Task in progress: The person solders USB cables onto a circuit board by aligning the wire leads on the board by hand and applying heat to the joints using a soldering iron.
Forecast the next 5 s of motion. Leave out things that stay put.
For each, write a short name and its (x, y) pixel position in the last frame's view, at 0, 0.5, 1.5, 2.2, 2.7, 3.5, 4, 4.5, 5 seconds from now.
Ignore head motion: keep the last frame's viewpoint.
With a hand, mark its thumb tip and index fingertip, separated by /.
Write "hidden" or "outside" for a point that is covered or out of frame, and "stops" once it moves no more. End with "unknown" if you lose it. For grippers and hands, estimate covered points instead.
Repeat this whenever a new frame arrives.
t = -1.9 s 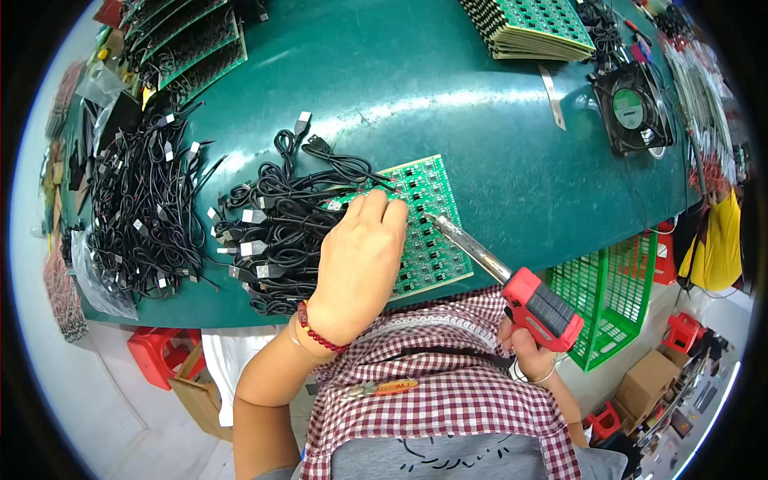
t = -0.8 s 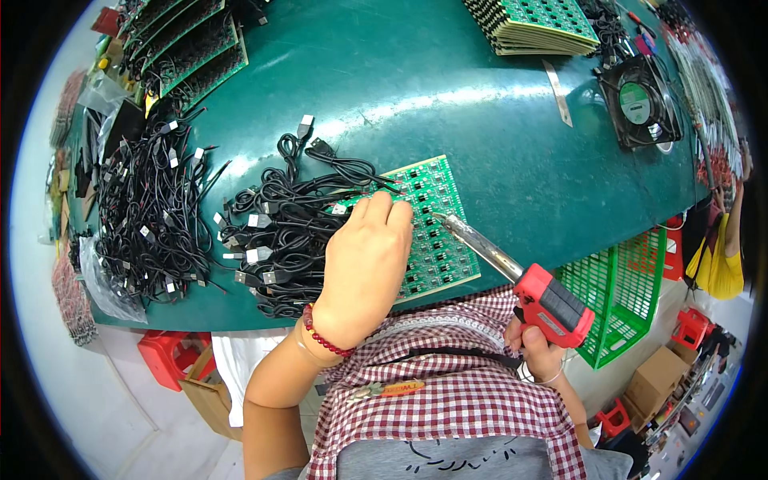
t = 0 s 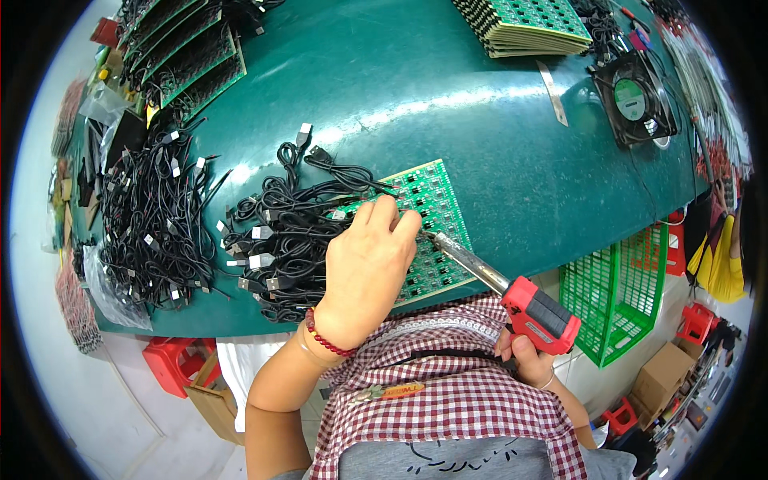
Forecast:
red soldering gun: (524, 300) (526, 303) (566, 280) (601, 250) (601, 254) (533, 299) (523, 304) (537, 303) (533, 305)
black USB cable: hidden hidden hidden (205, 179) (201, 186) (325, 256) stops
left hand: (404, 238)/(405, 232) (404, 233)/(405, 227) (406, 235)/(407, 228) (208, 177)/(209, 161) (231, 166)/(237, 133) (409, 246)/(408, 242) (404, 246)/(402, 244) stops
right hand: (515, 340)/(504, 318) (515, 344)/(503, 329) (549, 321)/(539, 291) (587, 289)/(575, 259) (586, 293)/(574, 263) (523, 342)/(514, 318) (511, 345)/(502, 336) (520, 346)/(513, 323) (517, 349)/(507, 340)

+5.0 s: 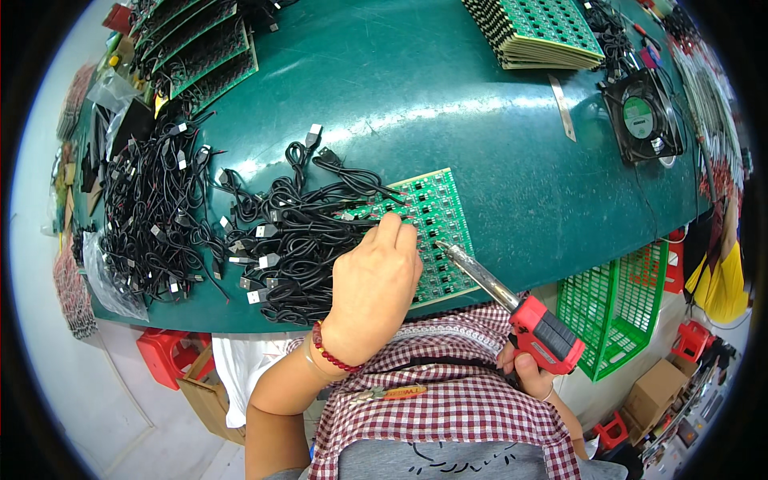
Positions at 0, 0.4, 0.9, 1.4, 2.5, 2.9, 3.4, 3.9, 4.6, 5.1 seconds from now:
red soldering gun: (532, 317) (524, 323) (524, 325) (556, 309) (588, 279) (586, 278) (583, 286) (571, 302) (527, 317) (519, 320)
black USB cable: hidden hidden hidden hidden (242, 177) (233, 202) (346, 318) (339, 292) (329, 286) (330, 286)
left hand: (409, 253)/(406, 251) (411, 253)/(408, 252) (409, 253)/(408, 250) (420, 252)/(418, 248) (239, 176)/(243, 155) (231, 162)/(232, 117) (362, 240)/(357, 221) (420, 272)/(417, 258) (411, 263)/(416, 257) (410, 266)/(413, 262)
right hand: (514, 360)/(505, 350) (507, 363)/(500, 358) (506, 366)/(498, 360) (542, 351)/(521, 342) (575, 317)/(567, 289) (571, 318)/(563, 289) (567, 324)/(559, 296) (552, 341)/(548, 312) (513, 358)/(508, 338) (505, 358)/(499, 356)

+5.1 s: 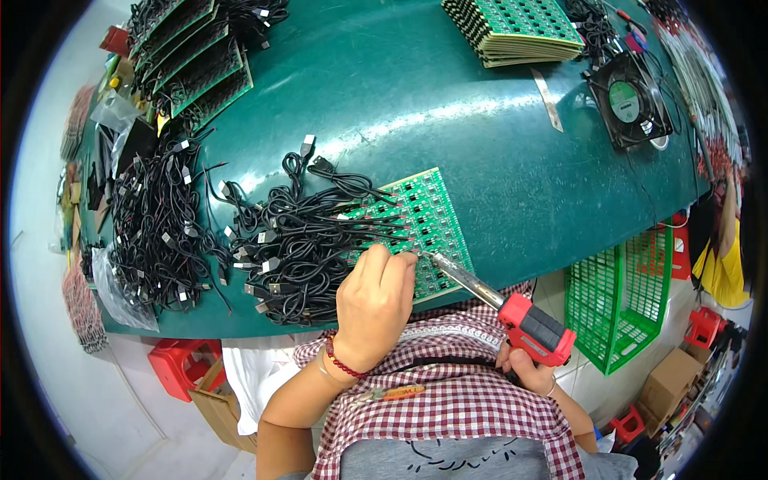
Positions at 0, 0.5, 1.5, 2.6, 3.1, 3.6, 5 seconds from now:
red soldering gun: (520, 314) (527, 314) (525, 317) (536, 296) (543, 289) (569, 303) (524, 326)
black USB cable: (330, 288) (329, 288) (328, 289) (324, 257) (334, 258) (334, 279) hidden
right hand: (508, 353)/(502, 351) (509, 356)/(504, 350) (511, 357)/(504, 346) (517, 334)/(521, 314) (525, 325)/(525, 311) (550, 340)/(534, 346) (508, 365)/(503, 363)

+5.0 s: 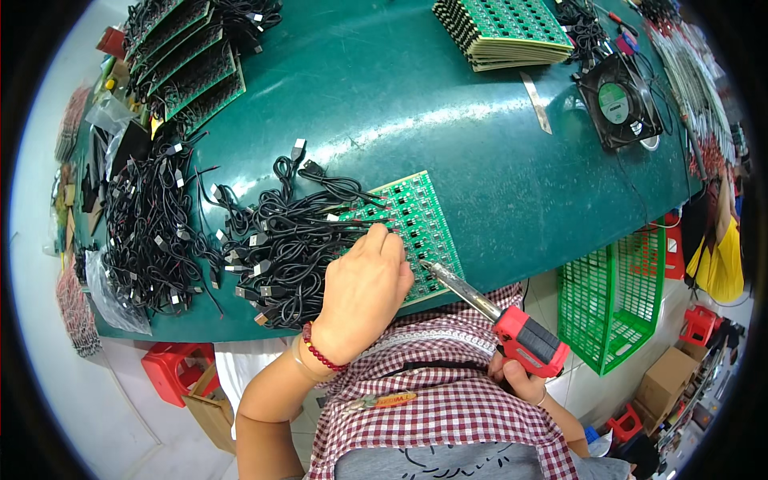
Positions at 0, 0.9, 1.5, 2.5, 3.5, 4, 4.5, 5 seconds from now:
red soldering gun: (515, 328) (556, 273) (556, 260) (587, 247) (585, 245) (595, 263) (586, 265) (580, 262)
black USB cable: hidden hidden hidden (180, 174) (209, 248) (346, 325) (356, 324) (357, 321)
right hand: (500, 366)/(494, 364) (543, 315)/(529, 290) (541, 300)/(531, 277) (579, 284)/(562, 262) (576, 282)/(560, 260) (586, 300)/(569, 278) (578, 302)/(560, 281) (569, 301)/(554, 279)

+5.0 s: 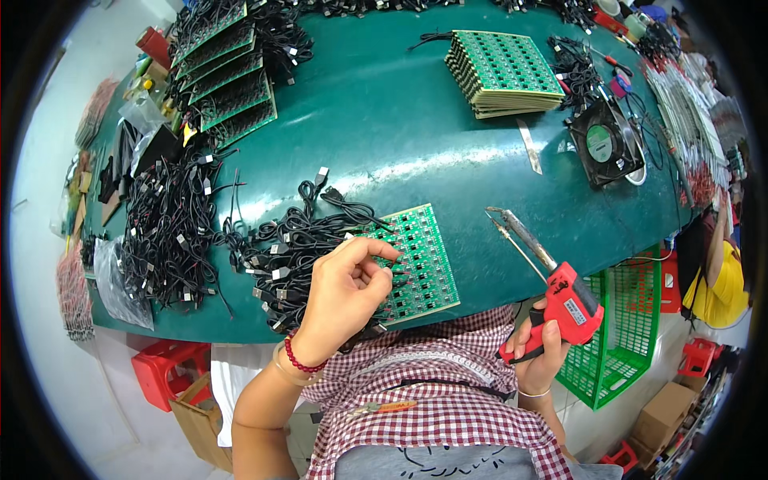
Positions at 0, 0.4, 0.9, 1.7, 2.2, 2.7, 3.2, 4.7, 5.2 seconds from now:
red soldering gun: (564, 286) (565, 287) (555, 308) (509, 341) (518, 344) (679, 281) (663, 294) (511, 351) (538, 338)
black USB cable: (360, 330) (357, 330) (325, 310) (329, 305) (328, 306) (327, 309) (334, 297) stops
left hand: (382, 270)/(389, 256) (378, 271)/(388, 264) (392, 305)/(401, 299) (396, 299)/(402, 291) (396, 299)/(400, 291) (385, 301)/(392, 292) (403, 289)/(405, 284) stops
right hand: (553, 320)/(540, 303) (554, 322)/(541, 303) (547, 343)/(532, 324) (499, 377)/(491, 367) (507, 380)/(499, 355) (659, 302)/(653, 278) (643, 313)/(642, 285) (499, 385)/(492, 374) (522, 375)/(509, 358)

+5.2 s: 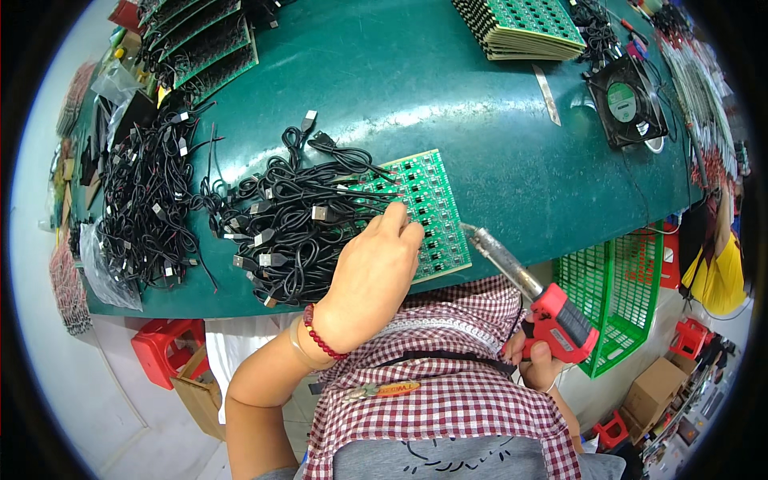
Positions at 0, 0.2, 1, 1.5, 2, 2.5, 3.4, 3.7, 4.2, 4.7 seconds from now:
red soldering gun: (553, 307) (565, 278) (596, 259) (597, 257) (595, 256) (595, 267) (586, 269) (568, 292) (526, 318) (520, 322)
black USB cable: (211, 197) (211, 197) (211, 197) (215, 182) (225, 236) (289, 228) (306, 263) (312, 283) (315, 283) (320, 286)
left hand: (410, 249)/(409, 246) (407, 255)/(409, 245) (344, 257)/(349, 242) (226, 144)/(221, 107) (256, 224)/(259, 192) (363, 254)/(384, 229) (392, 262)/(410, 250) (396, 273)/(412, 258) (402, 269)/(406, 266) (405, 268)/(404, 269)
right hand: (537, 347)/(521, 326) (554, 321)/(537, 291) (589, 295)/(573, 268) (588, 294)/(572, 268) (585, 294)/(569, 267) (584, 306)/(569, 278) (577, 307)/(560, 279) (560, 331)/(545, 302) (513, 356)/(505, 344) (502, 359)/(501, 354)

